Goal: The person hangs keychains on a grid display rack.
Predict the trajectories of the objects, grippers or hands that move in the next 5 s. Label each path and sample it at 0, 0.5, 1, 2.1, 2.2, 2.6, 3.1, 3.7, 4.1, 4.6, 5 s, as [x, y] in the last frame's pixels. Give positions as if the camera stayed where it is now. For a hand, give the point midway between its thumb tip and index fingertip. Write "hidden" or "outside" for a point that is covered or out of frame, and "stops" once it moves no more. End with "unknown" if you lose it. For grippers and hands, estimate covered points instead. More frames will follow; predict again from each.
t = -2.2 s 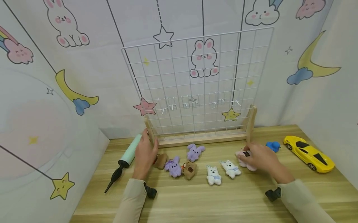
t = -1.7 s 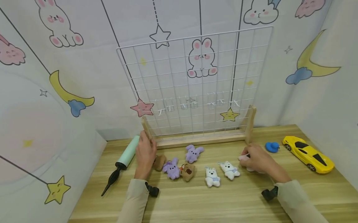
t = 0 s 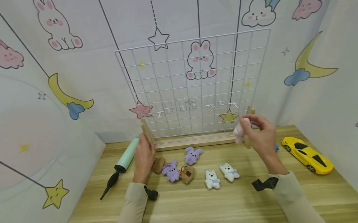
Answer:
pink plush keychain: [241, 131] [239, 126] [230, 122] [230, 116] stops
white bear keychain: [229, 172] [229, 172] [229, 172] [229, 172] [229, 172] [228, 172] [235, 170] [235, 166] [227, 153] [228, 148] [225, 135]
right hand: [237, 119] [237, 111] [233, 109] [228, 139] [225, 146] [218, 164] [221, 167] [225, 155] [227, 146] [226, 135] [226, 127]

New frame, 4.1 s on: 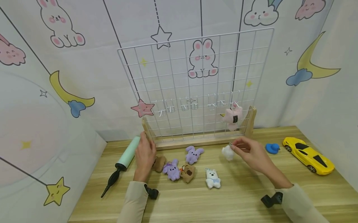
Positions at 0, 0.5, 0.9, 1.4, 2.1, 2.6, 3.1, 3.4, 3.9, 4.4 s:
white bear keychain: [228, 152] [229, 148] [226, 134] [226, 130] [220, 121] [218, 117] stops
white bear keychain: [213, 179] [213, 179] [213, 179] [213, 179] [213, 179] [213, 179] [213, 179] [213, 179] [217, 184] [220, 186]
right hand: [228, 146] [227, 135] [227, 127] [226, 119] [221, 109] [217, 113] [210, 148] [207, 164] [210, 174] [211, 176]

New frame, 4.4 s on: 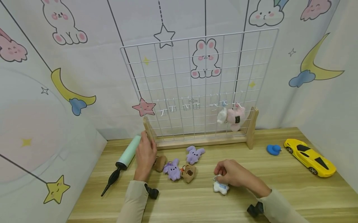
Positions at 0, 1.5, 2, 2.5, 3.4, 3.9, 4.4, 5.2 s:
white bear keychain: [221, 186] [218, 155] [220, 147] [220, 130] [210, 121] [213, 117] stops
right hand: [212, 176] [216, 148] [219, 138] [219, 116] [213, 112] [215, 126] [247, 123] [246, 131]

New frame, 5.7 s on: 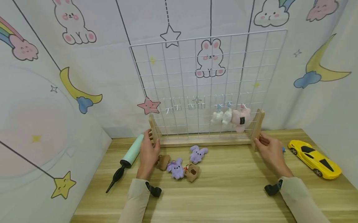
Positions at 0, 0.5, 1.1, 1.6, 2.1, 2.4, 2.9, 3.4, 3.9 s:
purple bunny keychain: [197, 154] [197, 154] [203, 151] [201, 150] [203, 152] [205, 145] [203, 135] [207, 129] [207, 122]
left hand: [153, 133] [186, 147] [198, 148] [200, 149] [201, 141] [200, 136] [199, 125] [202, 117] [202, 109]

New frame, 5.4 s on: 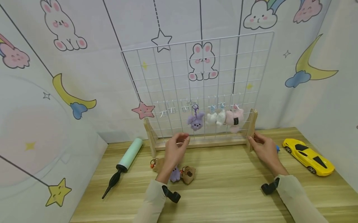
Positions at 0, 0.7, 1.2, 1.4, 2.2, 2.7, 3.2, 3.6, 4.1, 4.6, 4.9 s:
brown capybara keychain: [188, 175] [188, 175] [194, 175] [194, 175] [193, 166] [195, 168] [200, 172] [202, 172] [199, 170] [197, 167] [195, 165]
left hand: [186, 135] [180, 166] [186, 169] [186, 168] [185, 162] [187, 165] [193, 170] [193, 171] [190, 166] [189, 162] [189, 159]

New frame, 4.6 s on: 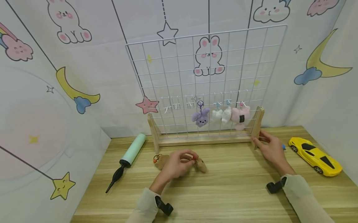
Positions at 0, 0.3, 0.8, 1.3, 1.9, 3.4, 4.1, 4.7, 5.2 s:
brown capybara keychain: [201, 165] [199, 162] [197, 157] [188, 143] [193, 128] [189, 122] stops
left hand: [193, 159] [193, 157] [191, 153] [185, 130] [186, 115] [180, 114] [178, 149] [175, 162] [180, 159]

